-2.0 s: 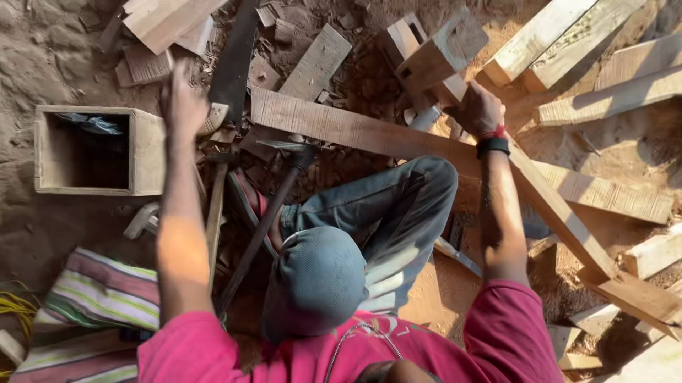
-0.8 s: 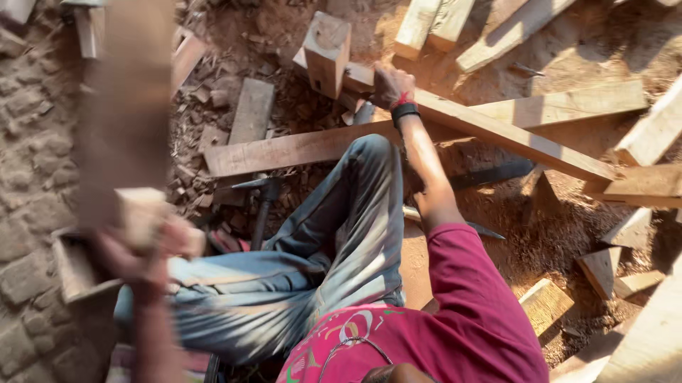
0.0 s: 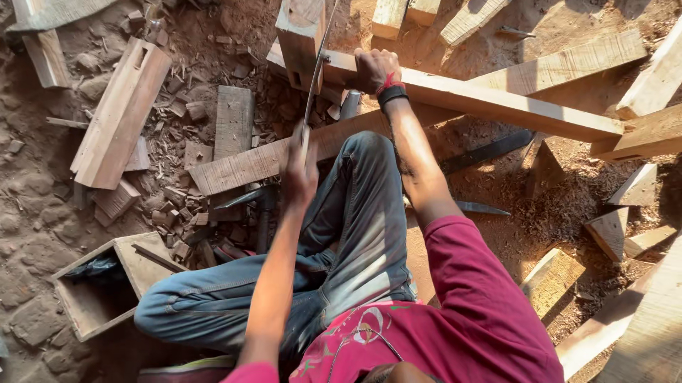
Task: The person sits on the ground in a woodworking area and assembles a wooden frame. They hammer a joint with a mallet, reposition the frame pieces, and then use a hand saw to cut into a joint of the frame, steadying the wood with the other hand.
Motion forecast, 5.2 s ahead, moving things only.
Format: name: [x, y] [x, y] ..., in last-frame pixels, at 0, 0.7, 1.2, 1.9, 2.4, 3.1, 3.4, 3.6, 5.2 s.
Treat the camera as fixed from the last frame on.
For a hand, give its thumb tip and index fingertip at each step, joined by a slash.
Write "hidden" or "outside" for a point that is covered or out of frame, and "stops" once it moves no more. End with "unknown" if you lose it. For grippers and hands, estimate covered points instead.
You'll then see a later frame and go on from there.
hand saw with pale handle: [314, 80] [316, 83] [291, 177] [213, 141] [233, 149] [247, 140] stops
wooden frame (rail with two legs): [469, 98] [471, 99] [465, 99] [456, 108] [441, 106] [438, 119] [427, 117] [434, 121] [607, 192]
left hand: [314, 144]/[303, 124] [316, 146]/[303, 124] [282, 283]/[265, 263] [213, 210]/[186, 191] [211, 188]/[201, 178] [282, 148]/[259, 108] [282, 149]/[265, 114] [288, 151]/[263, 110] [546, 290]/[530, 223]
right hand: [338, 84]/[358, 61] [340, 86]/[362, 67] [342, 84]/[360, 61] [383, 94]/[391, 53] [398, 79]/[385, 64] [395, 96]/[383, 73] [460, 108]/[514, 98] [506, 137]/[501, 147] [518, 227]/[569, 179]

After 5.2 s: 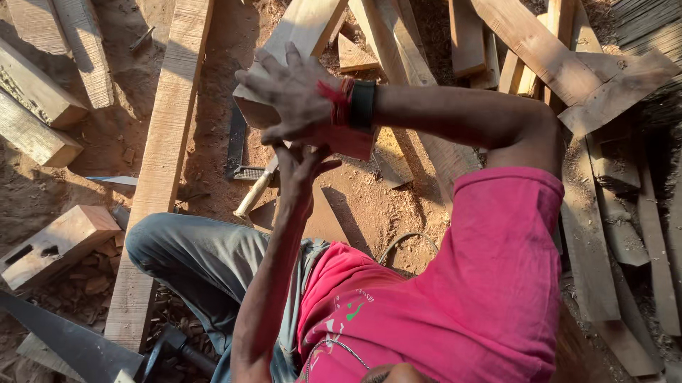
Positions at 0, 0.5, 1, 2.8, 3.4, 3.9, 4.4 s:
hand saw with pale handle: [69, 340] [69, 340] [69, 340] [75, 354] outside outside outside
wooden frame (rail with two legs): [304, 37] [389, 56] [472, 74] hidden hidden hidden hidden
left hand: [323, 143]/[280, 120] [368, 177]/[333, 104] [295, 180]/[279, 147] [141, 346]/[105, 366] outside outside outside

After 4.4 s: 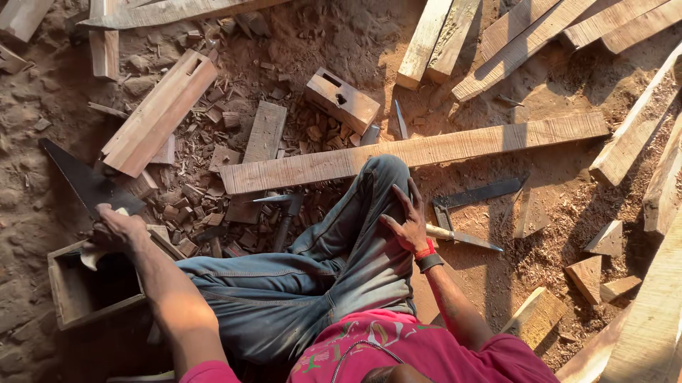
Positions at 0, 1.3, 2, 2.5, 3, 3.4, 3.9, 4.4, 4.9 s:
hand saw with pale handle: [94, 191] [106, 183] [133, 186] stops
long metal pipe clamp: [283, 229] [283, 229] [294, 209] [287, 209] [179, 199] [123, 304] outside outside outside
left hand: [123, 203]/[101, 208] [185, 191]/[179, 177] [302, 225]/[288, 222] [310, 202]/[293, 206] [253, 178]/[254, 165] unknown
right hand: [381, 219]/[394, 187] [388, 212]/[399, 181] [388, 212]/[400, 183] [391, 203]/[402, 175] [388, 197]/[398, 167] [392, 197]/[400, 171] [386, 197]/[394, 170] [387, 197]/[395, 171] [406, 201]/[411, 178]

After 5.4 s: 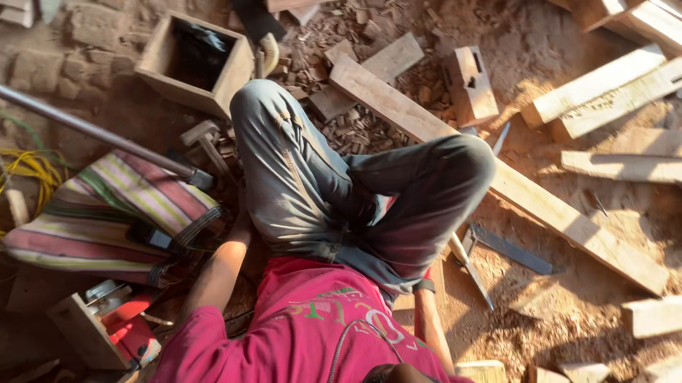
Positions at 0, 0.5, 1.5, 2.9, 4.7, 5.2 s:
short wooden block with mortise: [471, 85] [471, 85] [471, 85] [471, 85] hidden [394, 94]
left hand: [278, 185]/[277, 177] [293, 214]/[292, 210] [265, 244]/[260, 245] [254, 177]/[251, 176] [297, 108]/[294, 98] [300, 103]/[296, 94]
right hand: [399, 215]/[403, 202] [420, 222]/[424, 210] [406, 255]/[404, 249] [431, 225]/[430, 215] unknown

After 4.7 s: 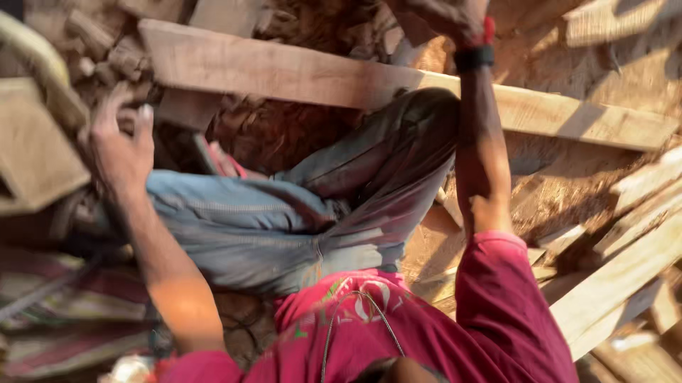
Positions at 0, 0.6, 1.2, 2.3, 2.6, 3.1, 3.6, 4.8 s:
long wooden plank: [426, 89] [426, 89] [426, 89] [426, 89] [426, 89] [459, 95] [473, 77] [478, 28]
short flat grey board: [218, 27] [218, 27] [218, 27] [218, 27] [218, 27] [218, 27] [218, 27] [268, 56]
left hand: [147, 113]/[131, 98] [146, 100]/[130, 86] [152, 97]/[131, 77] [166, 103]/[143, 82] [165, 105]/[145, 87] [164, 112]/[144, 92] [165, 94]/[150, 78] [291, 60]/[214, 20]

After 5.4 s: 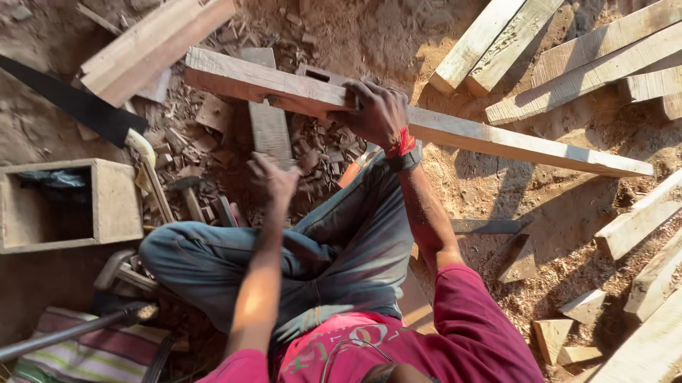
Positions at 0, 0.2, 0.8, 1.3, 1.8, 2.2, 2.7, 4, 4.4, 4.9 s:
long wooden plank: [432, 126] [430, 121] [440, 145] [451, 160] [436, 143] [433, 134] [418, 128] [496, 113] [444, 109] [439, 109]
short wooden block with mortise: [325, 77] [325, 77] [341, 92] [343, 92] [272, 145] [261, 140] [268, 142] [275, 141] stops
short flat grey board: [267, 115] [268, 115] [258, 74] stops
left hand: [302, 158]/[245, 141] [303, 155]/[250, 140] [326, 85]/[325, 56] [330, 93]/[333, 59] [266, 134]/[239, 132] [283, 146]/[231, 129] [266, 151]/[236, 123] [214, 68]/[213, 88] [172, 80]/[173, 74] [312, 156]/[246, 130]
right hand: [330, 118]/[348, 96] [332, 111]/[349, 89] [347, 149]/[365, 112] [354, 173]/[366, 129] [342, 149]/[370, 131] [322, 109]/[338, 103] [321, 99]/[323, 90] [414, 137]/[402, 86] [358, 138]/[362, 75] [304, 111]/[273, 80]

